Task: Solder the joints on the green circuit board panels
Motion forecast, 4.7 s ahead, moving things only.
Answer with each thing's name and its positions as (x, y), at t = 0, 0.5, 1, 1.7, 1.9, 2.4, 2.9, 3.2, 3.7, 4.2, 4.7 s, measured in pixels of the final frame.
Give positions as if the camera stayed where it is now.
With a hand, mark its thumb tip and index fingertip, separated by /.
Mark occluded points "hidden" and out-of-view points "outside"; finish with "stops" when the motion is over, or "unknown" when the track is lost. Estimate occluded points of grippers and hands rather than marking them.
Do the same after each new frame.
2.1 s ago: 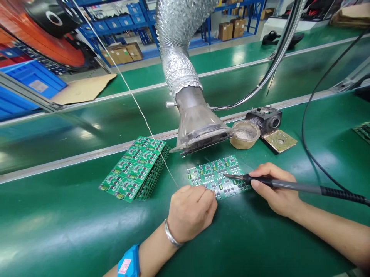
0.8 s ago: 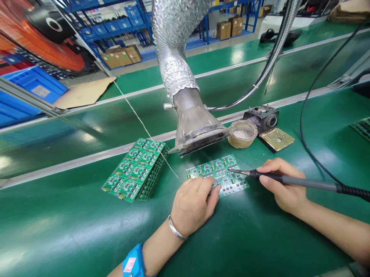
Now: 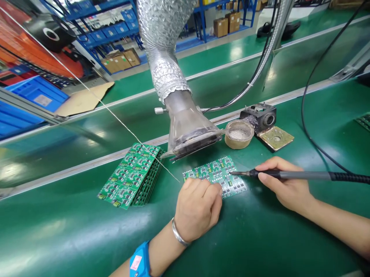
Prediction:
black and grey soldering iron: (289, 175) (292, 176) (292, 176) (296, 175) (296, 176) (284, 224) (281, 209) (286, 195) (278, 206) (274, 201) (275, 204)
thin silver solder wire: (123, 124) (125, 125) (121, 127) (117, 130) (117, 131) (113, 120) (69, 139) (85, 136) (74, 140) (83, 126) (79, 132)
green circuit board panel: (214, 177) (214, 177) (214, 177) (214, 177) (214, 177) (214, 177) (214, 177) (214, 177) (222, 193) (210, 197) (227, 190)
left hand: (219, 192)/(220, 191) (220, 189)/(220, 189) (224, 187)/(224, 186) (227, 183)/(229, 182) (228, 182)/(230, 180) (240, 215)/(245, 212) (197, 222)/(198, 225) (189, 215)/(192, 217) (183, 211)/(186, 217) (202, 238)/(206, 242) (194, 218)/(197, 220)
right hand: (259, 172)/(258, 171) (262, 173)/(261, 172) (262, 173)/(261, 172) (266, 171)/(266, 171) (266, 172)/(266, 171) (252, 206)/(243, 201) (253, 191)/(250, 194) (257, 182)/(254, 180) (249, 194)/(247, 186) (250, 196)/(246, 186) (254, 196)/(246, 189)

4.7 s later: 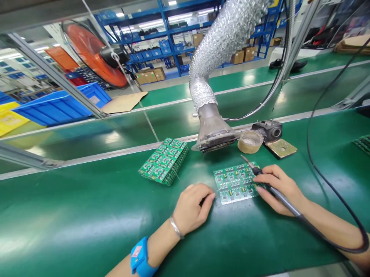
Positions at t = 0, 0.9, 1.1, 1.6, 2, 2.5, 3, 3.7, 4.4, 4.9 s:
black and grey soldering iron: (277, 194) (277, 183) (278, 183) (277, 185) (277, 185) (278, 185) (280, 184) (277, 185) stops
thin silver solder wire: (149, 122) (156, 132) (155, 133) stops
left hand: (211, 196)/(213, 200) (203, 209)/(202, 220) (204, 207)/(201, 218) stops

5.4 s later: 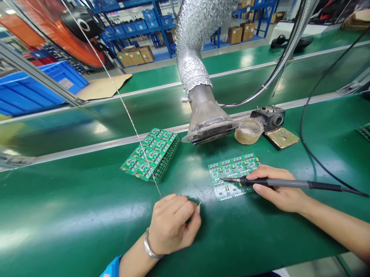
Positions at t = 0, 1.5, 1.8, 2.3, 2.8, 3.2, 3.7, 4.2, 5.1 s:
black and grey soldering iron: (275, 182) (290, 168) (294, 167) (292, 169) (291, 168) (300, 167) (290, 170) (296, 168) (296, 169)
thin silver solder wire: (132, 123) (150, 122) (150, 123) (150, 122) (150, 121) (148, 119) (139, 120) (153, 119) (155, 119)
left hand: (197, 207)/(195, 218) (213, 202)/(215, 210) (214, 200)/(216, 208) (215, 198)/(216, 206) (218, 195)/(218, 204) (219, 199)/(221, 204) (214, 202)/(216, 204) (216, 195)/(215, 198) (222, 193)/(220, 196)
right hand: (255, 184)/(250, 180) (269, 171)/(265, 169) (272, 171)/(267, 168) (272, 171)/(266, 170) (271, 170)/(267, 168) (280, 169)/(274, 165) (270, 172)/(267, 166) (273, 171)/(270, 167) (274, 171)/(271, 168)

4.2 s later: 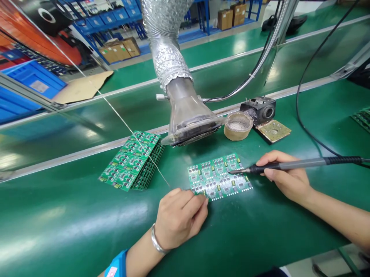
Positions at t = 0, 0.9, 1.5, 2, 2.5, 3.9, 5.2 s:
black and grey soldering iron: (287, 165) (287, 166) (294, 162) (285, 161) (289, 162) (304, 159) (308, 159)
thin silver solder wire: (124, 122) (126, 123) (126, 115) (109, 120) (109, 121) (130, 121) (131, 120)
left hand: (204, 200)/(203, 203) (210, 197)/(209, 200) (205, 200)/(207, 205) (201, 199)/(204, 205) (208, 201)/(210, 207) (225, 194)/(224, 201) (230, 188)/(229, 191)
right hand: (263, 169)/(260, 166) (264, 169)/(261, 166) (271, 165)/(267, 162) (264, 166)/(260, 163) (267, 166)/(264, 162) (280, 164)/(277, 159) (282, 161)/(280, 158)

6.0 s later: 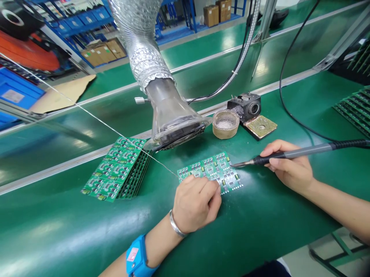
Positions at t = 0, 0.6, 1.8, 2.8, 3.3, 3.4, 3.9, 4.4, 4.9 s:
black and grey soldering iron: (291, 154) (273, 162) (282, 142) (260, 173) (260, 184) (256, 182) (252, 182) (255, 181) (259, 187)
thin silver solder wire: (108, 126) (108, 130) (64, 139) (89, 130) (74, 141) (79, 140) (85, 144) (86, 143) (86, 141)
green circuit board panel: (210, 175) (210, 175) (210, 175) (213, 168) stops
left hand: (217, 189)/(217, 192) (208, 193)/(207, 198) (167, 198)/(168, 201) (178, 182)/(179, 182) (184, 217)/(186, 218) (185, 217)/(187, 217) (185, 215)/(187, 214) (189, 213)/(191, 211) (192, 210)/(193, 208)
right hand: (266, 159)/(264, 156) (251, 166)/(249, 163) (260, 138)/(259, 124) (241, 175)/(238, 163) (238, 187)/(230, 180) (235, 186)/(229, 182) (232, 186)/(226, 184) (235, 185)/(230, 184) (239, 190)/(232, 186)

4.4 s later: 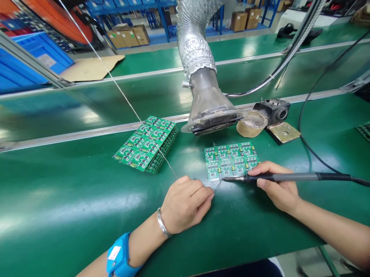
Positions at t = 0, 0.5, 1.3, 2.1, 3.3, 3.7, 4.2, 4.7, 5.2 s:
black and grey soldering iron: (280, 177) (285, 181) (292, 200) (294, 179) (314, 178) (318, 177) (313, 178) (313, 178) (316, 178)
thin silver solder wire: (135, 112) (135, 111) (120, 103) (145, 109) (149, 103) (163, 102) stops
left hand: (210, 195)/(211, 194) (212, 194)/(213, 192) (216, 215)/(212, 220) (210, 208)/(207, 221) (219, 206)/(213, 220) (237, 203)/(228, 218) (236, 200)/(226, 213) (234, 198)/(225, 211) (238, 196)/(228, 208)
right hand: (257, 178)/(252, 176) (263, 182)/(256, 178) (263, 188)/(258, 187) (270, 178)/(266, 175) (286, 175)/(281, 172) (290, 176)/(286, 174) (284, 177)/(280, 175) (284, 177)/(281, 175) (288, 176)/(285, 175)

